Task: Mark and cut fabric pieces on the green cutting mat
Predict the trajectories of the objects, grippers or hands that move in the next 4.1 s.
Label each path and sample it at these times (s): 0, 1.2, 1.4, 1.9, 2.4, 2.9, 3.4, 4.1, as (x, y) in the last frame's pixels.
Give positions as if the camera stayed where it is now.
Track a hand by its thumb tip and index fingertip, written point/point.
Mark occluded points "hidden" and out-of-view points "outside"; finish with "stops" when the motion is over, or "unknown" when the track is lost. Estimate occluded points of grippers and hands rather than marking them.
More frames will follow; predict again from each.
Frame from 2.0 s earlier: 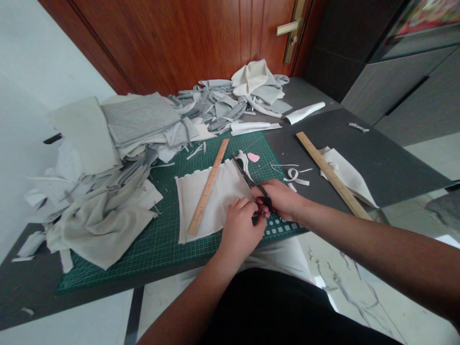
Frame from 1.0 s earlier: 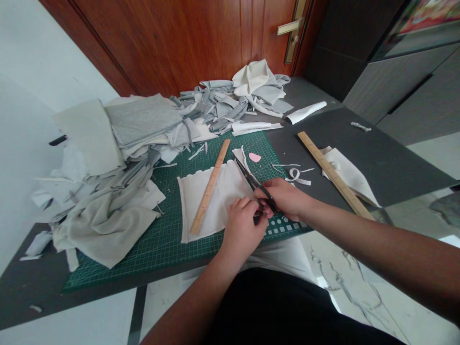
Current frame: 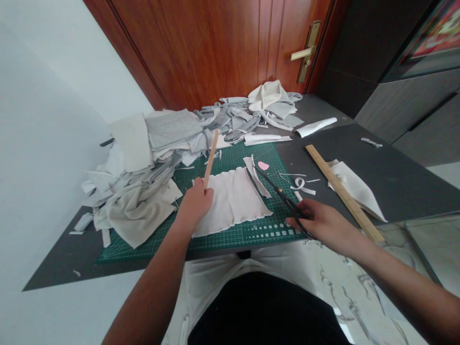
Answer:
black scissors: (285, 199) (274, 181) stops
short wooden ruler: (208, 171) (170, 199) stops
small white fabric piece: (231, 199) (214, 201) (220, 197) (277, 102) (282, 136) (284, 138) (286, 139) (237, 150)
left hand: (206, 190)/(205, 187) (206, 208)/(204, 208) (226, 201)/(230, 203) (137, 171)/(140, 164) (144, 170)/(133, 156) (140, 173)/(136, 165) (104, 154)/(103, 148) (218, 175)/(222, 151)
right hand: (286, 219)/(293, 217) (220, 232)/(224, 207) (217, 196)/(218, 194) (285, 114)/(282, 113) (280, 149)/(277, 145) (284, 151)/(281, 150) (286, 153)/(283, 153) (231, 108)/(243, 100)

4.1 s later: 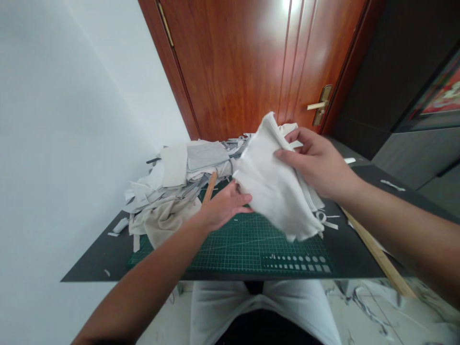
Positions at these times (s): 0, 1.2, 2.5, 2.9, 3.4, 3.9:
small white fabric piece: (277, 182) (273, 221) (250, 222) (251, 221) (244, 221) (248, 254)
left hand: (254, 198)/(254, 179) (258, 235)/(259, 226) (223, 212)/(221, 213) (231, 217)/(233, 210) (233, 246)/(233, 228) (222, 290)/(245, 259)
right hand: (273, 154)/(280, 148) (259, 186)/(263, 183) (277, 208)/(277, 206) (266, 214)/(266, 202) (250, 252)/(244, 230) (258, 271)/(255, 274)

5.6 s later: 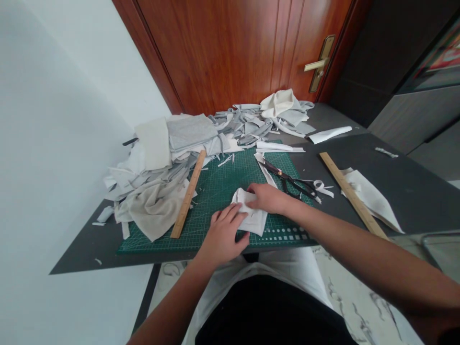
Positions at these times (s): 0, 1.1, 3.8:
small white fabric piece: (249, 213) (293, 142) (310, 139)
large cream fabric sheet: (153, 143) (151, 142) (222, 78)
left hand: (246, 233)/(249, 217) (165, 167)/(157, 149) (157, 106)/(145, 105)
right hand: (249, 204)/(248, 195) (295, 140)/(304, 128) (318, 45)/(311, 60)

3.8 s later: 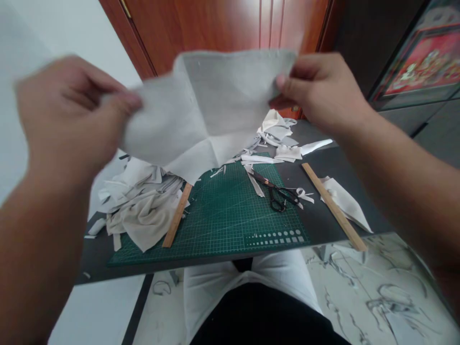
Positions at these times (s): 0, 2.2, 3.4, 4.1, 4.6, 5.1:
short wooden ruler: (179, 211) hidden (186, 210) (198, 211) (176, 209) (210, 215)
large cream fabric sheet: (207, 113) (227, 201) (214, 221) (223, 217) (208, 213) (206, 216)
left hand: (158, 133)/(148, 130) (128, 184)/(132, 166) (197, 188)/(195, 198) (202, 192)/(203, 199) (184, 192)/(181, 199) (217, 192)/(219, 199)

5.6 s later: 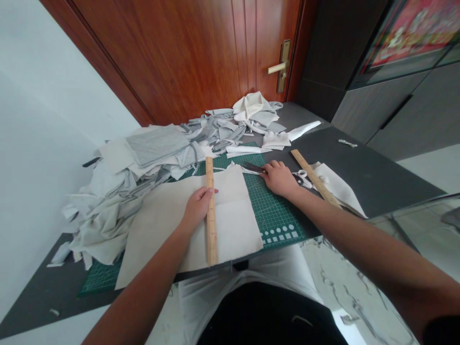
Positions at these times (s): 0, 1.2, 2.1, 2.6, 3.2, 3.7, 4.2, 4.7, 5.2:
black scissors: (260, 171) hidden (290, 176) (290, 176) (290, 176) (290, 176) (290, 170) (282, 167) hidden
short wooden ruler: (211, 211) (213, 215) (212, 221) (215, 220) (221, 209) (226, 207) stops
left hand: (212, 189)/(217, 192) (213, 193)/(212, 193) (215, 201)/(219, 193) (216, 197)/(217, 183) (224, 189)/(219, 176) (225, 182)/(225, 171) stops
right hand: (262, 173)/(262, 169) (250, 151)/(250, 149) (224, 161)/(223, 157) (236, 271)/(225, 227) (244, 231)/(234, 205) (229, 245)/(223, 215) (296, 185)/(298, 171) (282, 171)/(284, 164) (263, 169)/(258, 162)

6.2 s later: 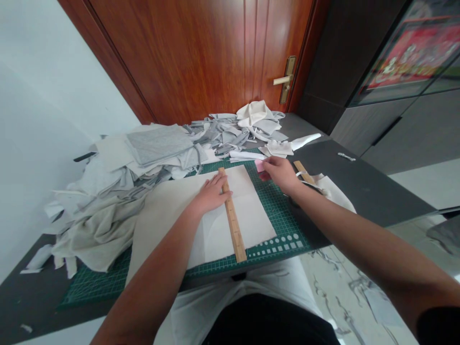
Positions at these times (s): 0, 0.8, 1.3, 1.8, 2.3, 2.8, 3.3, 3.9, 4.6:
pink tailor's chalk: (259, 166) (231, 179) (229, 169) (226, 173) (226, 173) (226, 170) (225, 171) (226, 175) (226, 175)
right hand: (259, 163)/(259, 168) (227, 184)/(228, 181) (230, 170)/(228, 168) (227, 176)/(223, 177) (226, 178)/(223, 171) (226, 174)/(222, 167) (225, 175)/(220, 167) (227, 179)/(221, 171) (227, 178)/(221, 171)

